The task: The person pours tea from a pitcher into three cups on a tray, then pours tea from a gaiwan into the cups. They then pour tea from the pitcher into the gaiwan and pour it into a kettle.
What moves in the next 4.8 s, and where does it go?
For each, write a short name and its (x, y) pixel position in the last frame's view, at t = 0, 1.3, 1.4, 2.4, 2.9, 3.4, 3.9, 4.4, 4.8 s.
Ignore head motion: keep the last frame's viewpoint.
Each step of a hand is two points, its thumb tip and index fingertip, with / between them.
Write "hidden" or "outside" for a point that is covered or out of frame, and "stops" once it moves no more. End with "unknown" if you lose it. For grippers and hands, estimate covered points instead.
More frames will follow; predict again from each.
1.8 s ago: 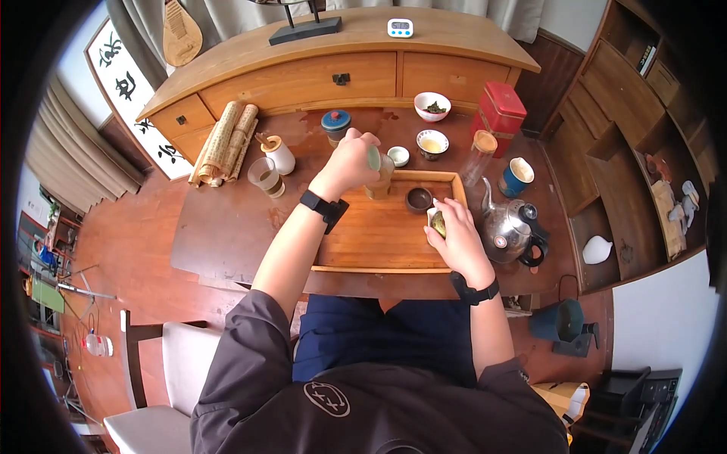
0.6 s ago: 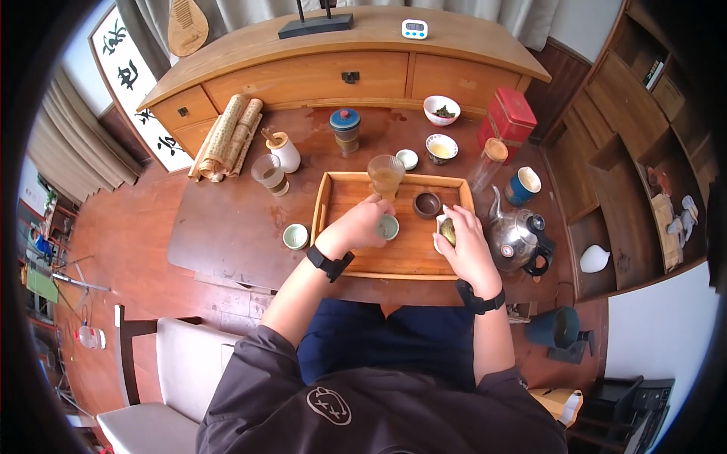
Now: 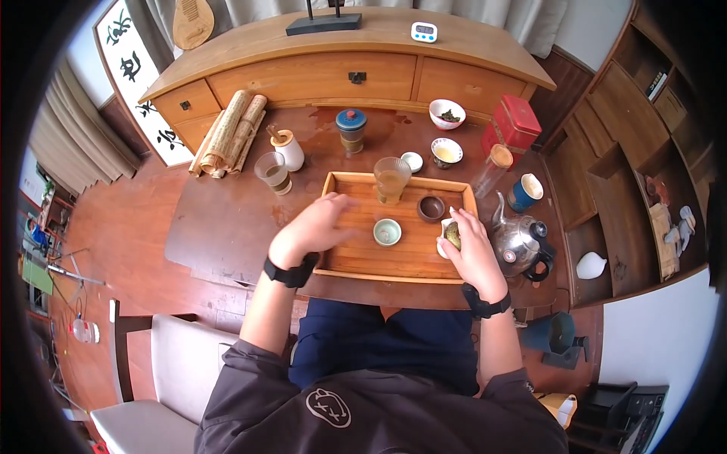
small celadon teacup: hidden (295, 206) (310, 182) (363, 218) (362, 232) stops
small celadon teacup: (411, 162) (410, 153) (416, 146) (410, 224) (408, 234) stops
white gaiwan with red-knobbed lid: (452, 237) (452, 237) (452, 237) (452, 237) (452, 237) (452, 237) (458, 235) (422, 224) (393, 225)
left hand: (354, 235)/(355, 205) (302, 223)/(296, 198) (316, 197)/(314, 169) (361, 233)/(363, 206) (357, 249)/(362, 221) (361, 218)/(355, 210) (349, 206)/(346, 208) (350, 210)/(346, 207) (351, 215)/(348, 209)
right hand: (442, 241)/(456, 212) (412, 164)/(408, 148) (414, 160)/(413, 140) (411, 234)/(410, 210) (411, 244)/(410, 229) (441, 233)/(455, 200) (442, 245)/(468, 219) (410, 241)/(427, 212) (384, 244)/(394, 213)

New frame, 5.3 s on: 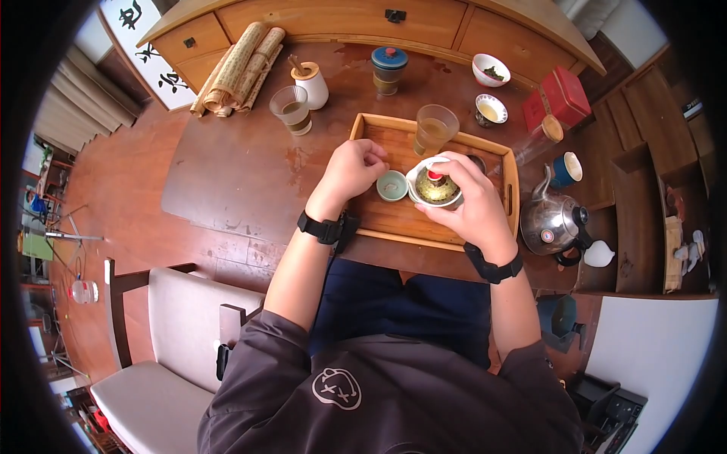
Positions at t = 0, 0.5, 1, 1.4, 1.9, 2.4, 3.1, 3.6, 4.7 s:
white gaiwan with red-knobbed lid: (435, 184) (431, 183) (438, 178) (457, 185) (460, 185) (479, 191) (489, 192) (502, 202) (500, 203)
left hand: (384, 167)/(380, 160) (383, 166)/(380, 160) (384, 165)/(380, 159) (417, 206)/(420, 175) (420, 207)/(419, 178) (424, 209)/(426, 176) (442, 211)/(443, 176) (398, 210)/(391, 173) (395, 202)/(396, 172)
right hand: (423, 205)/(435, 169) (422, 202)/(428, 169) (427, 198)/(438, 163) (446, 204)/(456, 172) (450, 206)/(458, 173) (468, 209)/(480, 176) (477, 209)/(489, 175) (489, 210)/(510, 175) (421, 203)/(425, 181)

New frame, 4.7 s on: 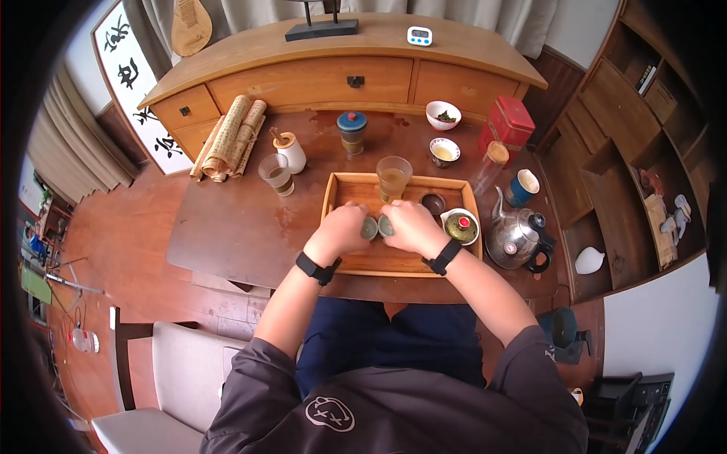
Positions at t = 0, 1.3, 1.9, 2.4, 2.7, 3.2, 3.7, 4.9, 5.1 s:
small celadon teacup: (386, 226) (407, 160) (415, 161) (415, 161) (415, 161) (415, 161) (415, 161) (408, 160) (417, 153)
small celadon teacup: (368, 228) (304, 222) (306, 222) (306, 222) (306, 222) (306, 222) (306, 222) (304, 221) (304, 204)
small celadon teacup: (415, 229) (415, 229) (415, 229) (411, 219) (380, 170) (400, 164) (386, 227) stops
left hand: (367, 243)/(365, 218) (304, 239)/(302, 212) (409, 245)/(410, 214) (412, 235)/(409, 209) (388, 185)/(379, 161) (392, 172)/(405, 146) (387, 243)/(387, 217) (305, 238)/(306, 211) (308, 223)/(306, 198)
right hand: (391, 241)/(391, 222) (414, 165)/(406, 154) (445, 236)/(458, 204) (449, 243)/(459, 208) (448, 244)/(459, 210) unknown

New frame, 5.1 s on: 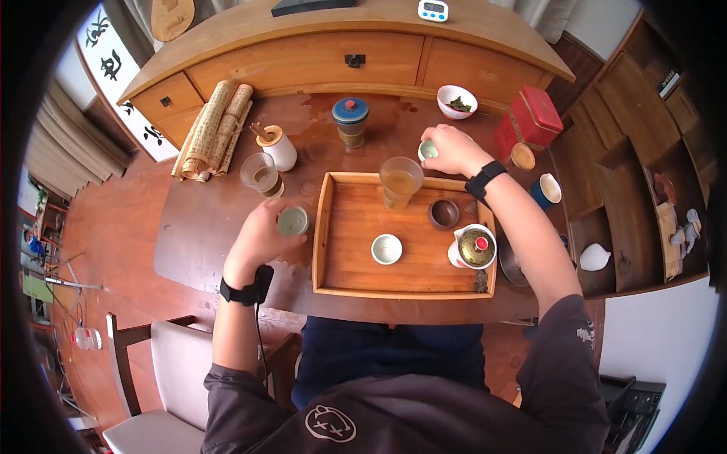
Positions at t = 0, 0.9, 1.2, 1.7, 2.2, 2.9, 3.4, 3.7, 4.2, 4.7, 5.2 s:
small celadon teacup: (428, 151) (426, 167) (425, 244) (411, 253) (420, 249) stops
small celadon teacup: (292, 221) (395, 170) (357, 245) stops
white gaiwan with red-knobbed lid: (474, 247) (474, 247) (474, 247) (474, 247) (474, 247) (475, 246) (425, 244) (405, 241) (391, 243) (400, 239) (417, 244)
left hand: (298, 239)/(296, 208) (387, 184)/(394, 147) (353, 259)/(355, 223) (358, 261)/(368, 231) (362, 268)/(360, 221) (363, 266)/(354, 228) (357, 265)/(356, 233) stops
right hand: (428, 164)/(426, 143) (424, 186)/(422, 136) (424, 254)/(421, 218) (418, 253)/(410, 239) (429, 268)/(424, 231) (458, 260)/(483, 230) (416, 264)/(426, 231) (403, 261)/(403, 228) (390, 263)/(382, 231) (395, 261)/(393, 227) (412, 266)/(409, 234)

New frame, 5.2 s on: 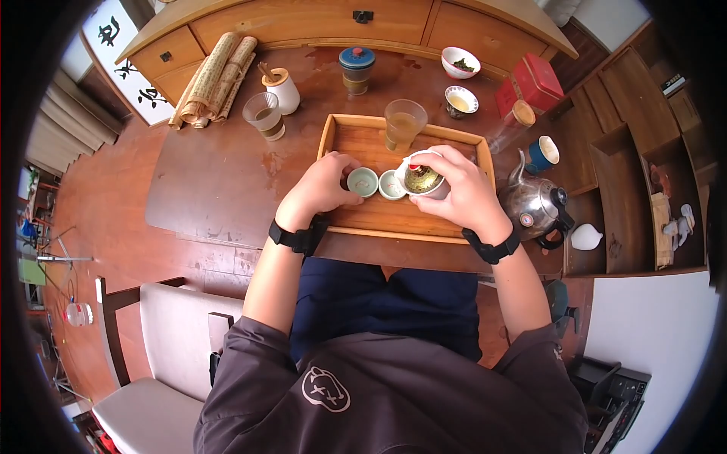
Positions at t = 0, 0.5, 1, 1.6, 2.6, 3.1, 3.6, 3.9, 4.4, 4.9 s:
small celadon teacup: (362, 183) (362, 183) (362, 183) (362, 183) (364, 183) (367, 178) (298, 164) (280, 173) (291, 175) (294, 177)
small celadon teacup: (392, 185) (392, 185) (392, 185) (392, 185) (392, 185) (391, 180) (430, 101) (419, 87) (409, 102) (413, 103)
white gaiwan with red-knobbed lid: (423, 176) (439, 177) (458, 185) (476, 183) (477, 191) stops
left hand: (357, 204)/(357, 174) (357, 204)/(357, 175) (358, 204)/(357, 174) (359, 204)/(359, 173) (366, 207)/(363, 167) (367, 190)/(360, 166) (307, 180)/(299, 151) (286, 188)/(278, 163) (294, 192)/(289, 166) (338, 179)/(336, 148)
right hand: (417, 198)/(415, 164) (430, 197)/(435, 162) (449, 206)/(450, 173) (461, 198)/(482, 160) (402, 208)/(402, 167) (393, 196)/(392, 165) (427, 113)/(434, 86) (417, 97)/(420, 76) (416, 105)/(405, 92) (449, 131)/(446, 114)

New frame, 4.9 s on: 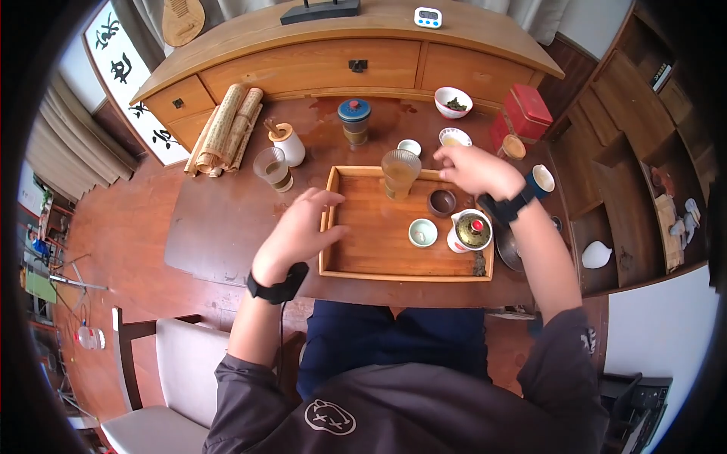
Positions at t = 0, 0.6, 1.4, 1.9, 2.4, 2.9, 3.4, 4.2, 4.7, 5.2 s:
small celadon teacup: (423, 233) (424, 233) (396, 146) (408, 172) (400, 233) (394, 236) stops
small celadon teacup: (301, 229) (305, 234) (305, 234) (305, 234) (305, 234) (301, 230) (299, 226) (317, 178) (396, 154) (370, 236)
small celadon teacup: (409, 149) (409, 149) (409, 149) (409, 149) (409, 149) (409, 149) (409, 149) (425, 137) (415, 151) (422, 234)
left hand: (340, 230)/(337, 201) (422, 251)/(421, 219) (396, 162)/(397, 129) (410, 190)/(407, 155) (395, 245)/(405, 219) (342, 235)/(340, 200) (301, 246)/(298, 209) (324, 194)/(316, 168) (391, 171)/(400, 138) (364, 247)/(366, 219)
right hand: (442, 176)/(438, 159) (453, 244)/(463, 206) (454, 245)/(463, 214) (453, 245)/(464, 214) (454, 246)/(464, 215) (455, 244)/(467, 215) (425, 150)/(406, 132) (425, 153)/(422, 129) (418, 168)/(411, 137) (427, 244)/(425, 225)

